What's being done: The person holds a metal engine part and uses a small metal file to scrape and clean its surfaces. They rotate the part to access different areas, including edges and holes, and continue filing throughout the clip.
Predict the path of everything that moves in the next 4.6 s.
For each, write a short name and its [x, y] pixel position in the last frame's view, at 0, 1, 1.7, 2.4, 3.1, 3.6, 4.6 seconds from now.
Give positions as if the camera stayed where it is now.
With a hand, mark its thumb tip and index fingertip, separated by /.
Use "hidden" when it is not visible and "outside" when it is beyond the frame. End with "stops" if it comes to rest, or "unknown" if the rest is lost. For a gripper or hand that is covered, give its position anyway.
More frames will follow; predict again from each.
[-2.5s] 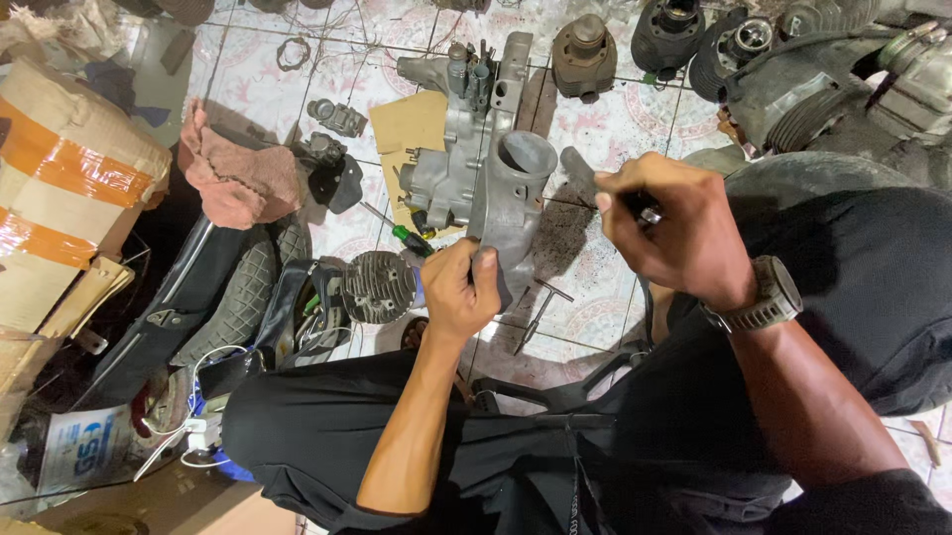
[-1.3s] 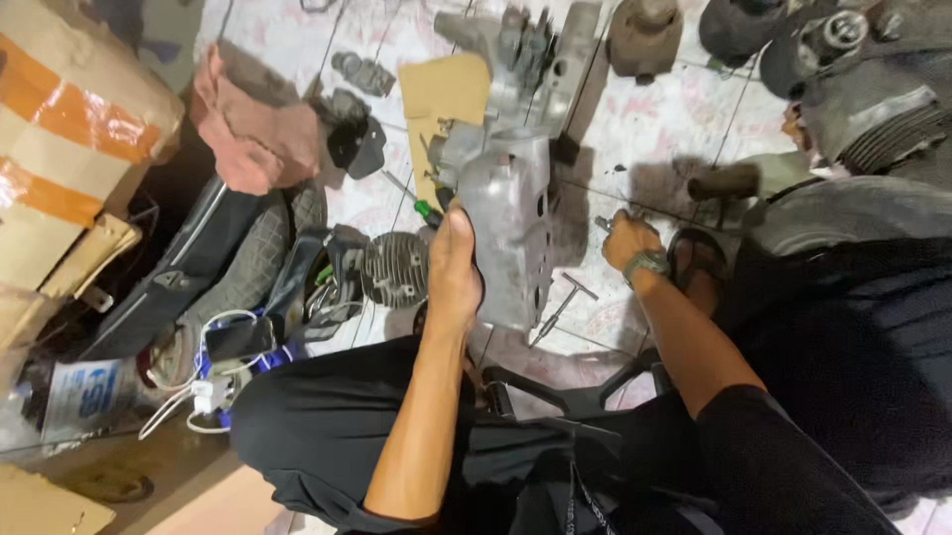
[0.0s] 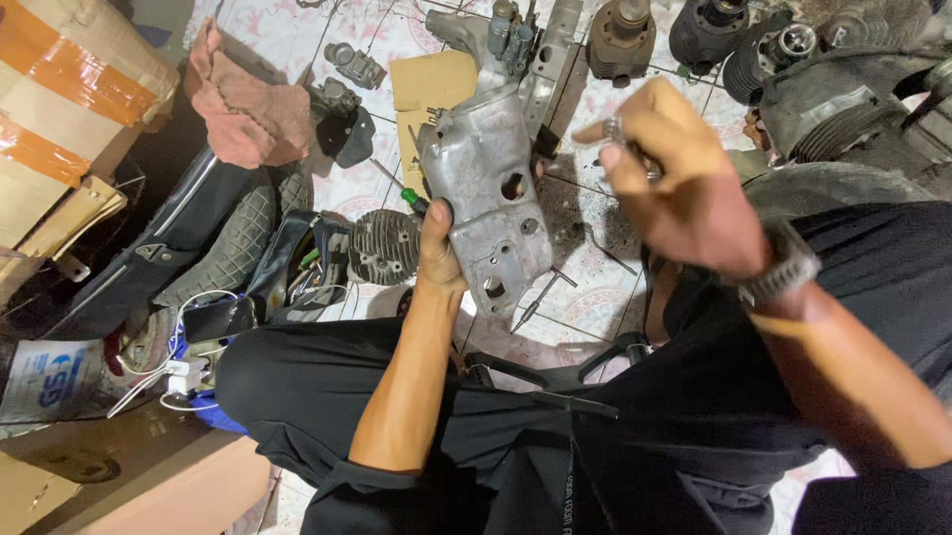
grey cast metal engine housing: [488, 201] [494, 182] [487, 175] [350, 178] [325, 191] [363, 188] [485, 190]
small flat grey file: [628, 146] [626, 191] [648, 152] [506, 257] [500, 248] [491, 216] [559, 224]
left hand: [442, 215]/[509, 155] [461, 207]/[468, 152] [444, 186]/[496, 142] [285, 196]/[321, 126] [272, 213]/[307, 153] [314, 210]/[366, 158] [436, 192]/[497, 165]
right hand: [607, 152]/[584, 145] [593, 203]/[588, 195] [633, 166]/[629, 126] [552, 233]/[555, 230] [507, 267]/[519, 254] [500, 231]/[505, 229] [538, 249]/[543, 227]

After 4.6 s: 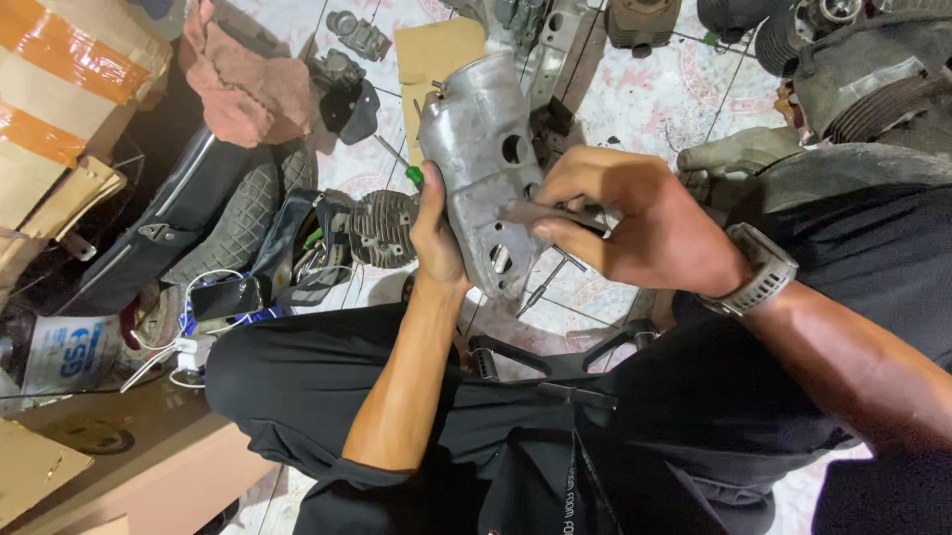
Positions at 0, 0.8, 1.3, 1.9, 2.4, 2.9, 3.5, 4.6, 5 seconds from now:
grey cast metal engine housing: [480, 171] [490, 170] [490, 168] [485, 168] [477, 159] [470, 155] [467, 155] stops
small flat grey file: [547, 217] [527, 224] [539, 236] [531, 252] [521, 251] [525, 248] [524, 252] [511, 255] [503, 259]
left hand: [426, 173]/[495, 143] [446, 163]/[495, 142] [446, 161]/[492, 133] [436, 158]/[487, 129] [425, 152]/[497, 139] [416, 152]/[497, 134] [410, 151]/[505, 141] [408, 152]/[473, 129] [414, 139]/[460, 123]
right hand: [532, 238]/[539, 214] [531, 234]/[526, 226] [539, 237]/[539, 239] [544, 271]/[546, 264] [532, 269]/[534, 263] [539, 261]/[543, 255] [542, 261]/[539, 259] [533, 275]/[520, 268] [520, 292]/[523, 287]

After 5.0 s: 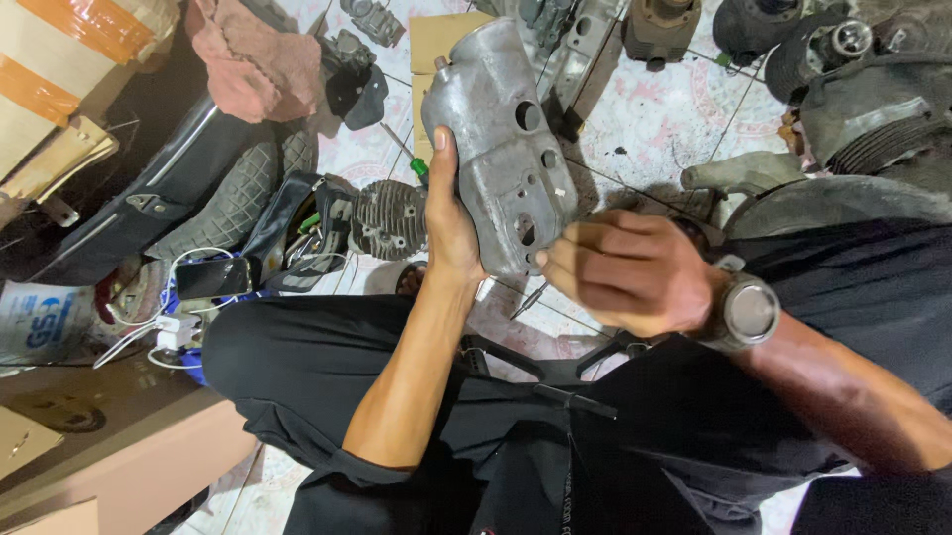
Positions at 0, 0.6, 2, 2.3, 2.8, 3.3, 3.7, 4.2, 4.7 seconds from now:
grey cast metal engine housing: [498, 146] [503, 148] [508, 153] [511, 153] [507, 148] [483, 131] stops
small flat grey file: [547, 262] [557, 258] [558, 264] [557, 266] [577, 243] [595, 226] [614, 255] [587, 227] [579, 232]
left hand: [453, 130]/[494, 119] [466, 132]/[505, 116] [480, 135]/[523, 117] [481, 140]/[525, 118] [483, 132]/[513, 114] [426, 157]/[484, 106] [421, 160]/[474, 105] [418, 158]/[473, 112] [424, 164]/[461, 113]
right hand: [548, 296]/[550, 292] [571, 300]/[561, 286] [571, 301]/[556, 281] [566, 296]/[550, 284] [590, 251]/[587, 260] [565, 248]/[571, 238] [584, 229]/[583, 232] [581, 246]/[581, 203] [566, 239]/[574, 220]

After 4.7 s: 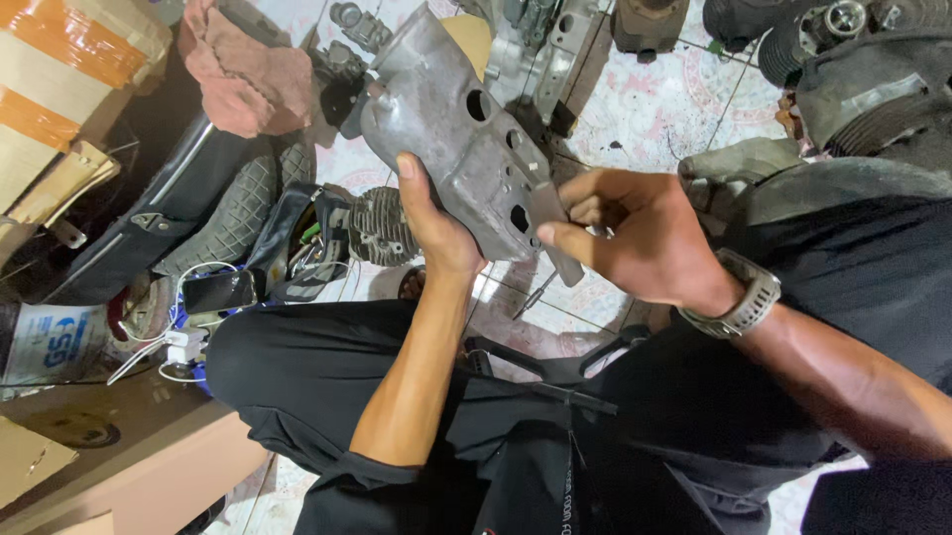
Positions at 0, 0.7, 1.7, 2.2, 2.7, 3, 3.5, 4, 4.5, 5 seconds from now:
small flat grey file: [556, 232] [555, 230] [557, 217] [555, 227] [554, 243] [550, 234] [555, 220] [552, 208] [545, 213] [543, 230]
left hand: [400, 172]/[437, 120] [398, 175]/[446, 123] [397, 177]/[443, 121] [399, 177]/[453, 129] [405, 185]/[432, 126] [398, 183]/[434, 127] [406, 183]/[434, 124] [414, 182]/[459, 131] [414, 181]/[430, 129] [419, 181]/[435, 130]
right hand: [544, 239]/[551, 220] [546, 235]/[551, 217] [546, 226]/[559, 198] [546, 232]/[559, 226] [543, 247]/[562, 239] [542, 234]/[556, 232] [545, 217]/[560, 203] [544, 210]/[554, 181] [539, 220]/[549, 191] [535, 226]/[551, 229]

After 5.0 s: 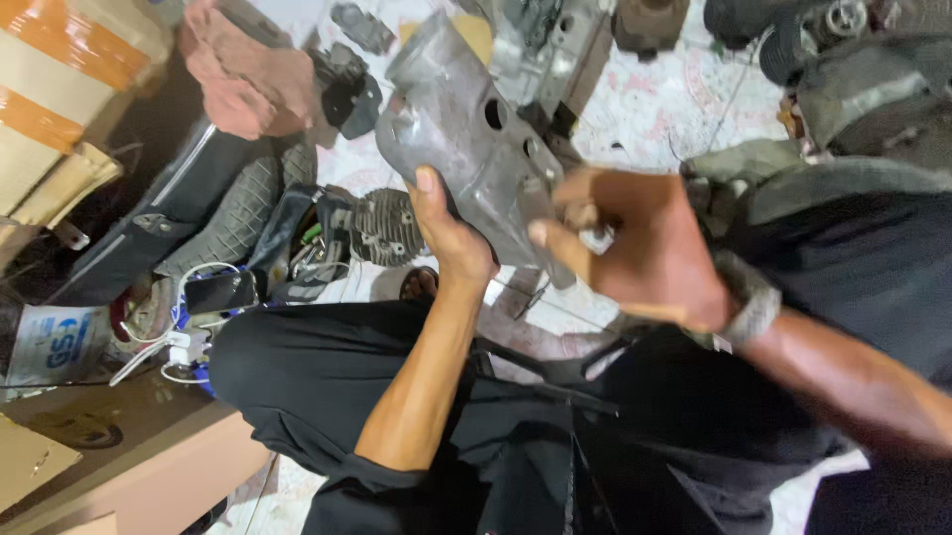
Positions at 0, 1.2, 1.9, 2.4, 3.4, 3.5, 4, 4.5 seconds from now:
grey cast metal engine housing: [467, 141] [467, 141] [482, 156] [486, 152] [470, 146] [470, 145] [485, 147] [493, 150]
small flat grey file: [546, 232] [559, 229] [547, 187] [542, 227] [566, 203] [572, 213] [572, 206] [622, 176]
left hand: [422, 183]/[438, 131] [413, 173]/[458, 129] [428, 182]/[500, 144] [437, 176]/[463, 129] [412, 166]/[484, 129] [406, 163]/[486, 128] [436, 145]/[449, 116] [448, 146]/[444, 127]
right hand: [539, 228]/[555, 231] [544, 231]/[566, 223] [541, 198]/[540, 181] [531, 217]/[529, 206] [598, 220]/[525, 222] [613, 226]/[518, 224] [624, 201]/[535, 230] [652, 208]/[611, 220]

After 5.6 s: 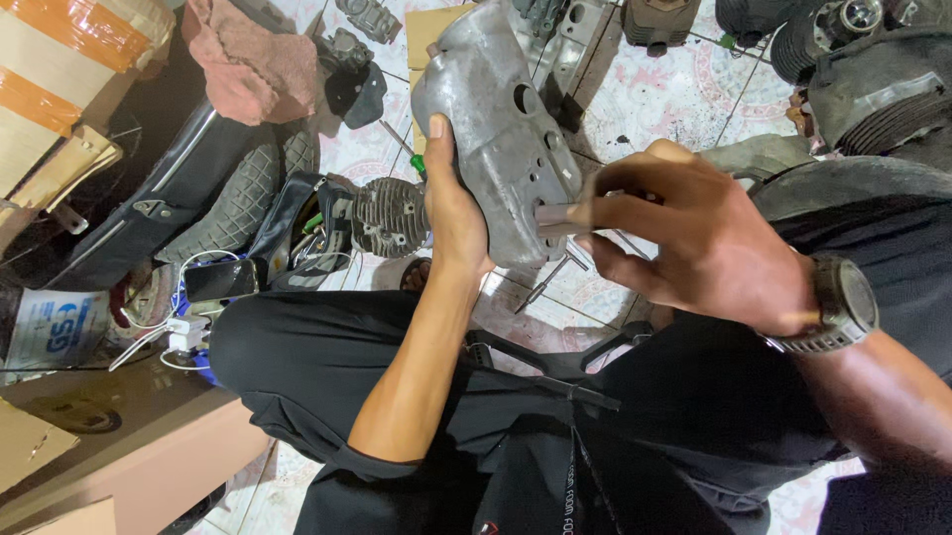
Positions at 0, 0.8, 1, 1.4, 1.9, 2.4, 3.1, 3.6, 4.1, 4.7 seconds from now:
grey cast metal engine housing: [495, 137] [489, 129] [487, 130] [488, 128] [507, 146] [526, 130] [497, 158] [470, 162] [440, 178] [456, 165]
small flat grey file: [565, 218] [588, 215] [588, 217] [596, 214] [649, 135] [677, 127] [699, 116] hidden hidden hidden
left hand: [436, 132]/[485, 117] [470, 170]/[436, 123] [462, 165]/[426, 128] [456, 162]/[404, 146] [444, 144]/[505, 128] [459, 127]/[457, 139] [462, 202]/[534, 98] [418, 236]/[444, 191] [384, 241]/[428, 72] [404, 221]/[472, 81]
right hand: [585, 248]/[576, 223] [574, 229]/[585, 209] [570, 225]/[571, 213] [576, 221]/[594, 218] [638, 156]/[647, 113] [588, 189]/[631, 111] [653, 161]/[627, 223] [591, 220]/[588, 177] [534, 263]/[538, 209] [544, 233]/[543, 204]

